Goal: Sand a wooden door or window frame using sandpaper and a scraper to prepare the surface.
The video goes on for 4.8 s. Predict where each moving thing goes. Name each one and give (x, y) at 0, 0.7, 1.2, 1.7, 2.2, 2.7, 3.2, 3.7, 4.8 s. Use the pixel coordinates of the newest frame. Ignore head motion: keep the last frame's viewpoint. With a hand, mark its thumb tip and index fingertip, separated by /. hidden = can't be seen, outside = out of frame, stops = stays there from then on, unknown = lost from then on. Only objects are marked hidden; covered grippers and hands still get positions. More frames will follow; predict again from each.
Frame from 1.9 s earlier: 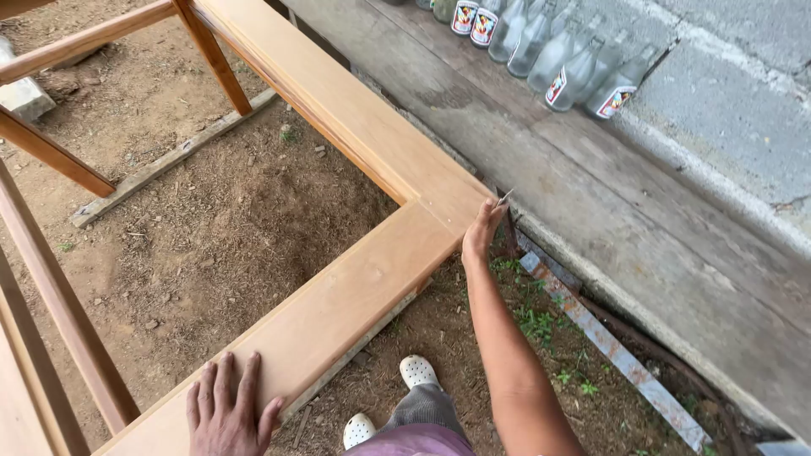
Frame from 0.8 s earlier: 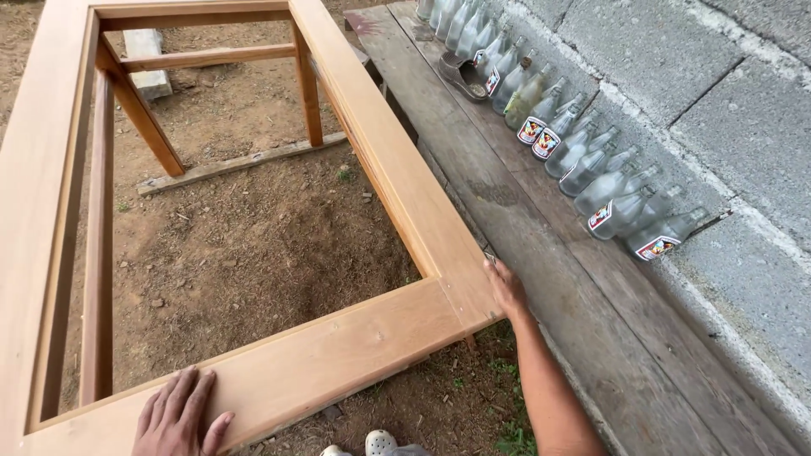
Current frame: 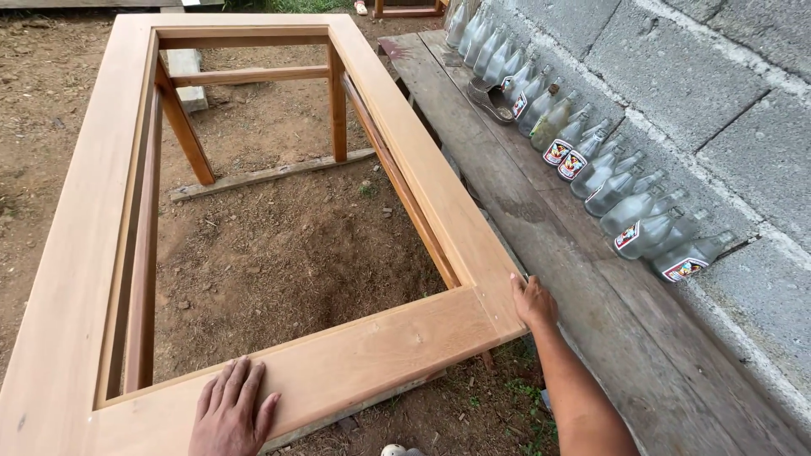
small grey sandpaper piece: (525, 280) (530, 286) (531, 292) (502, 235) (458, 187) (530, 293) (510, 261) (458, 181) (534, 308)
left hand: (273, 396)/(254, 362) (278, 397)/(256, 368) (398, 351)/(376, 324) (406, 349)/(381, 322) (404, 350)/(379, 324) (420, 338)/(394, 311) (412, 339)/(386, 314) (371, 346)/(362, 333) (400, 343)/(380, 321)
right hand: (514, 274)/(531, 285) (534, 285)/(532, 285) (533, 289)/(521, 285) (505, 234)/(494, 232) (457, 184)/(451, 183) (534, 296)/(527, 289) (509, 264)/(502, 259) (450, 178)/(446, 179) (533, 306)/(523, 305)

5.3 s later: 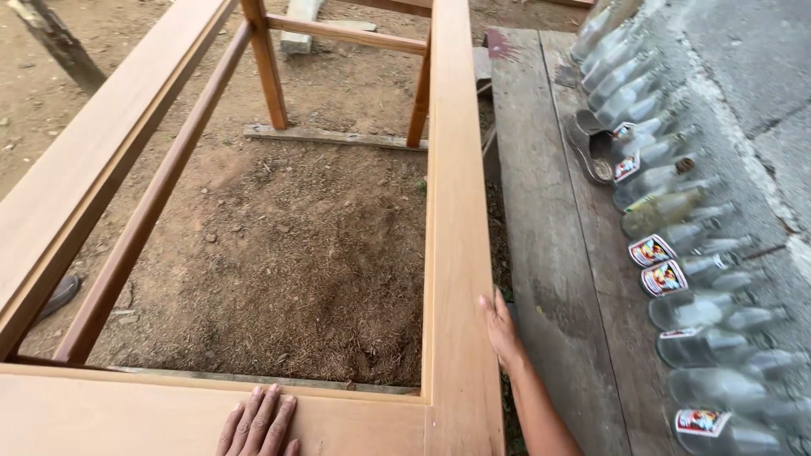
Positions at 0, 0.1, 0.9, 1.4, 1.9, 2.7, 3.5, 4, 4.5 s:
small grey sandpaper piece: (495, 295) (492, 268) (492, 272) (509, 445) (502, 332) (513, 448) (495, 257) (492, 236) (501, 421)
left hand: (295, 432)/(285, 394) (295, 434)/(285, 396) (295, 438)/(286, 398) (295, 443)/(290, 398) (293, 445)/(286, 401) (291, 450)/(285, 404) (298, 440)/(288, 401) (295, 445)/(283, 404) (291, 445)/(282, 403)
right hand: (483, 297)/(490, 287) (480, 267)/(495, 261) (484, 272)/(488, 260) outside/(508, 432) (492, 337)/(496, 323) (501, 455)/(508, 433) (484, 256)/(484, 249) (480, 237)/(478, 228) (491, 440)/(507, 405)

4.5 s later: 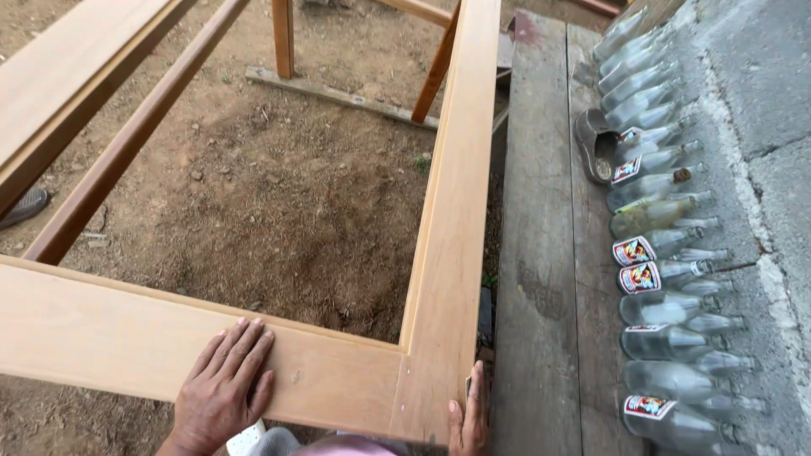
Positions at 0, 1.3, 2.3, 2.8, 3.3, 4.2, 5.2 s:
small grey sandpaper piece: (470, 384) (415, 341) (419, 353) (452, 260) (437, 284) (449, 376) (463, 341)
left hand: (269, 371)/(265, 330) (266, 368)/(260, 335) (265, 364)/(260, 330) (267, 367)/(260, 332) (263, 368)/(259, 335) (448, 443)/(457, 390) (461, 414)/(468, 350)
right hand: (458, 400)/(478, 371) (417, 373)/(407, 326) (407, 390)/(416, 333) (437, 283)/(451, 242) (425, 315)/(437, 267) (546, 353)/(555, 328) (522, 368)/(534, 349)

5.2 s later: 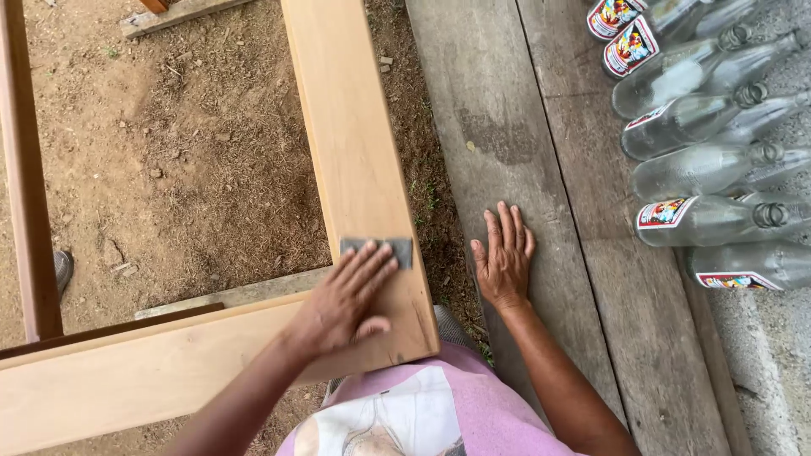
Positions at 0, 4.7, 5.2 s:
small grey sandpaper piece: (376, 253) outside outside
left hand: (393, 330)/(391, 258) outside outside

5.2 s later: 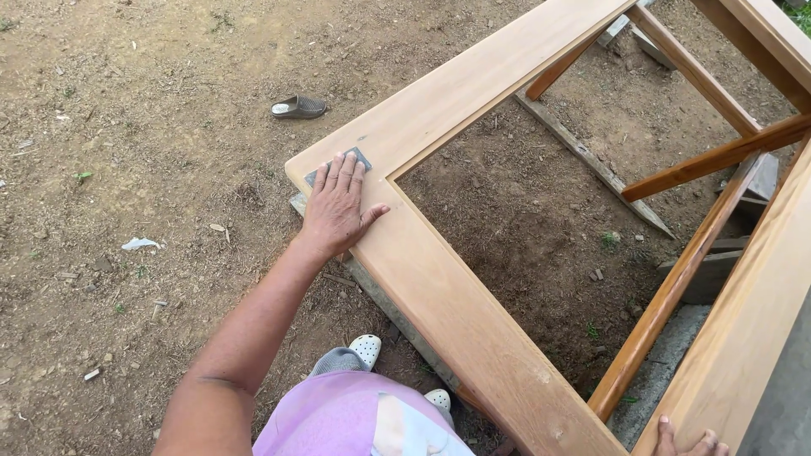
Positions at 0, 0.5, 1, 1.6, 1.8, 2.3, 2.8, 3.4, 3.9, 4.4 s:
small grey sandpaper piece: (338, 168) (373, 197) (478, 308) (556, 380) (603, 438) (589, 413) (536, 357) (386, 215) (434, 283) (407, 252)
left hand: (387, 207)/(354, 159) (408, 241)/(394, 198) (473, 380)/(496, 319) (542, 452)/(568, 394) outside outside/(610, 429) (541, 416)/(553, 365) (427, 255)/(403, 205) (463, 347)/(452, 277) (439, 313)/(429, 250)

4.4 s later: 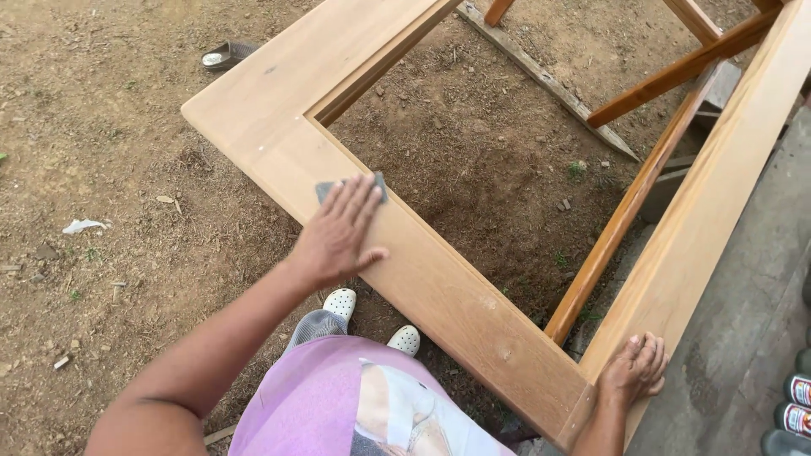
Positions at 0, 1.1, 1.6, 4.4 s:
small grey sandpaper piece: (351, 191) (451, 298) (331, 165) (533, 352)
left hand: (391, 250)/(375, 186) (280, 88)/(239, 61) (275, 90)/(235, 59) (368, 162)/(341, 119)
right hand: (637, 336)/(649, 334) (430, 331)/(457, 290) (313, 215)/(334, 161) (485, 374)/(527, 341)

